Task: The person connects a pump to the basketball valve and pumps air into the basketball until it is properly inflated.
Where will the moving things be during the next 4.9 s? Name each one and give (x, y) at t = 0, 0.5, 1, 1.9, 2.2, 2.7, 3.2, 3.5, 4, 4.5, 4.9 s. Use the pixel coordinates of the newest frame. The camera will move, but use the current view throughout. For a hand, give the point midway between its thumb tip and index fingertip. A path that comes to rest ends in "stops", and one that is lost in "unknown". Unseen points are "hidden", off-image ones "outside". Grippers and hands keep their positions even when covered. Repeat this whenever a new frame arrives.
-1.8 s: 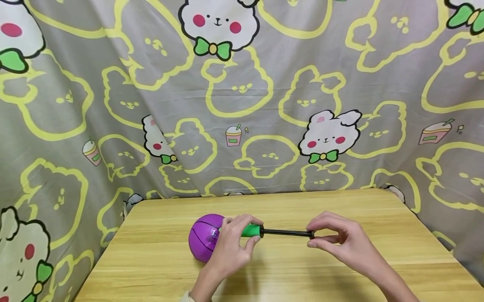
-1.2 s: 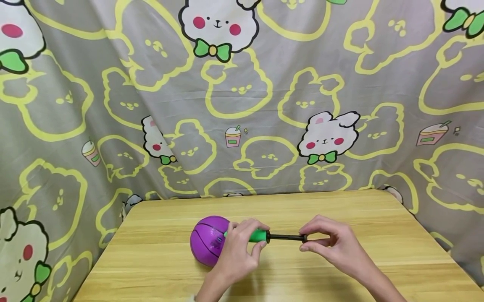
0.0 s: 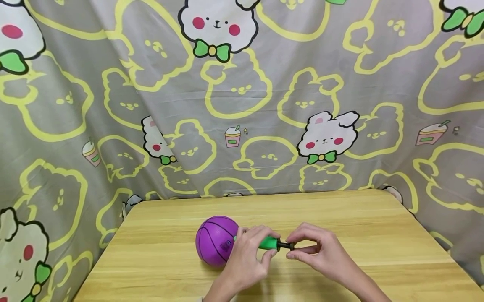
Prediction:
purple basketball: (218, 241) (213, 240) (210, 239) (213, 240) (215, 241) (216, 241) (213, 239) (210, 239) (208, 239) (210, 239) (213, 241)
green and black hand pump: (268, 243) (264, 237) (262, 233) (265, 237) (265, 239) (267, 242) (262, 238) (260, 234) (261, 230) (264, 232) (265, 237)
left hand: (278, 247) (268, 240) (262, 235) (271, 241) (275, 244) (278, 246) (270, 243) (265, 238) (261, 233) (265, 236) (272, 241)
right hand: (289, 251) (300, 245) (312, 241) (301, 242) (293, 244) (286, 247) (289, 245) (297, 242) (309, 236) (307, 237) (298, 242)

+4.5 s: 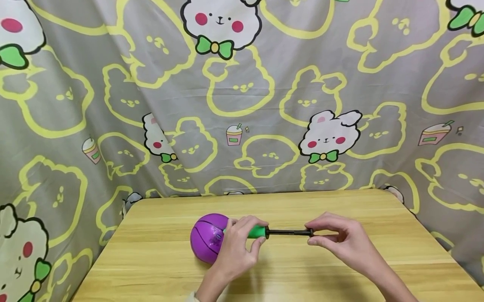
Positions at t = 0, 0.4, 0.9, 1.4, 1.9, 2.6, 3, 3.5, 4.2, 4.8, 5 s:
green and black hand pump: (266, 232) (267, 237) (269, 243) (268, 241) (265, 235) (267, 232) (269, 236) (268, 240) (268, 241) (264, 232) (263, 230)
left hand: (267, 235) (274, 241) (279, 247) (276, 245) (267, 238) (267, 236) (272, 239) (278, 245) (277, 244) (265, 235) (263, 233)
right hand: (310, 237) (301, 242) (288, 248) (292, 251) (308, 245) (317, 239) (307, 242) (294, 247) (293, 248) (307, 240) (312, 238)

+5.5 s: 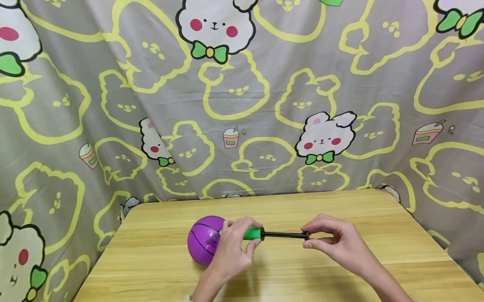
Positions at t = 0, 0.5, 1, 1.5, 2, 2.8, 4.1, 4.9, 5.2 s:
green and black hand pump: (262, 233) (264, 239) (267, 244) (266, 243) (262, 238) (264, 232) (267, 242) (261, 239) (261, 236)
left hand: (262, 237) (270, 242) (277, 248) (277, 248) (269, 242) (263, 236) (277, 246) (269, 243) (264, 239)
right hand: (306, 239) (297, 245) (286, 250) (286, 252) (293, 246) (313, 235) (288, 246) (290, 247) (297, 243)

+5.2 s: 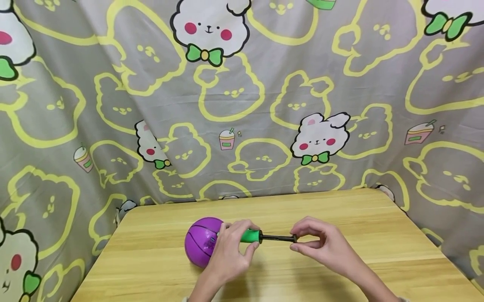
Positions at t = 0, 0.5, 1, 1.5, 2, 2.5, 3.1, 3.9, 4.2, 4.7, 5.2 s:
left hand: (260, 240) (255, 236) (258, 236) (262, 240) (269, 246) (272, 248) (263, 241) (257, 236) (258, 236) (262, 240) (269, 244)
right hand: (293, 243) (304, 237) (307, 235) (302, 239) (288, 246) (281, 251) (292, 244) (307, 235) (305, 235) (297, 238) (286, 244)

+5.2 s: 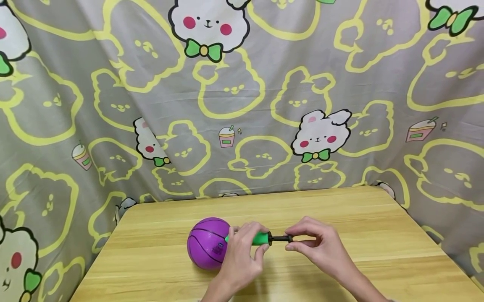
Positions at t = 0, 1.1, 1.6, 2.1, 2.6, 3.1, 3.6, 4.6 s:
left hand: (269, 243) (265, 242) (258, 236) (257, 234) (261, 237) (268, 242) (272, 246) (262, 238)
right hand: (287, 242) (287, 245) (299, 239) (307, 235) (301, 237) (289, 243) (280, 248) (303, 238)

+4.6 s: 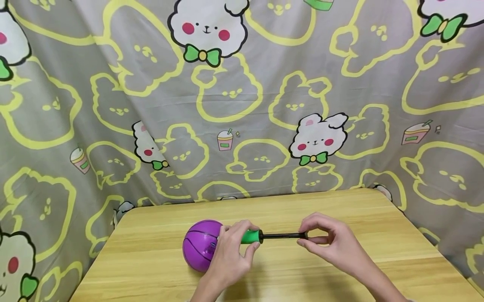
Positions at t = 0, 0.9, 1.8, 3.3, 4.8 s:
green and black hand pump: (260, 237) (258, 238) (262, 247) (264, 236) (263, 244)
left hand: (260, 240) (261, 242) (272, 252) (264, 239) (273, 248)
right hand: (301, 240) (295, 240) (279, 252) (310, 238) (281, 249)

